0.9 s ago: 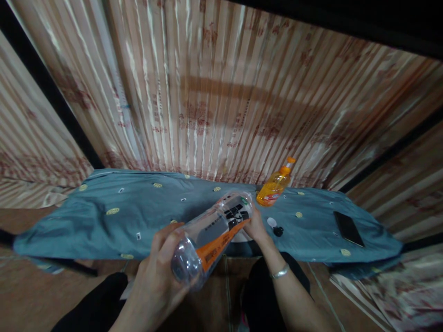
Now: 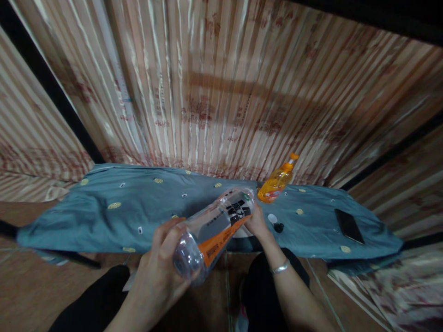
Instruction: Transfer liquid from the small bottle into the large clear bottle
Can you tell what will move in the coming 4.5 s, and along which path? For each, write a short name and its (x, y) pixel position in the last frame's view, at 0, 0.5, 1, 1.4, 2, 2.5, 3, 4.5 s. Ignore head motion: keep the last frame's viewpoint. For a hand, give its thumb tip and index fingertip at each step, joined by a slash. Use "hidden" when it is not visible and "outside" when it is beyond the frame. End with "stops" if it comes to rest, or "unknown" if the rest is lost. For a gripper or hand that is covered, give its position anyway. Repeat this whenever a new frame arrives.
left hand: (197, 254)/(185, 224) (192, 252)/(181, 223) (193, 254)/(184, 226) (194, 253)/(185, 227) (191, 257)/(186, 231) (198, 259)/(186, 234) (202, 261)/(190, 236) (206, 257)/(170, 226)

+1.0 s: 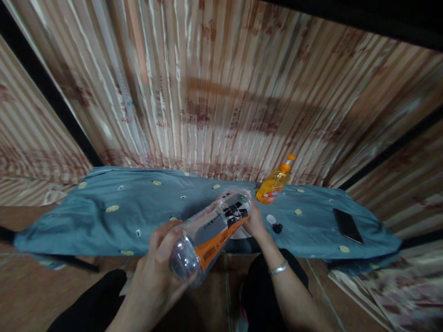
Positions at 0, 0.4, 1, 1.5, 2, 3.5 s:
left hand: (190, 256)/(180, 228) (191, 255)/(180, 229) (188, 259)/(182, 233) (195, 261)/(181, 236) (198, 263)/(185, 237) (203, 259)/(167, 228)

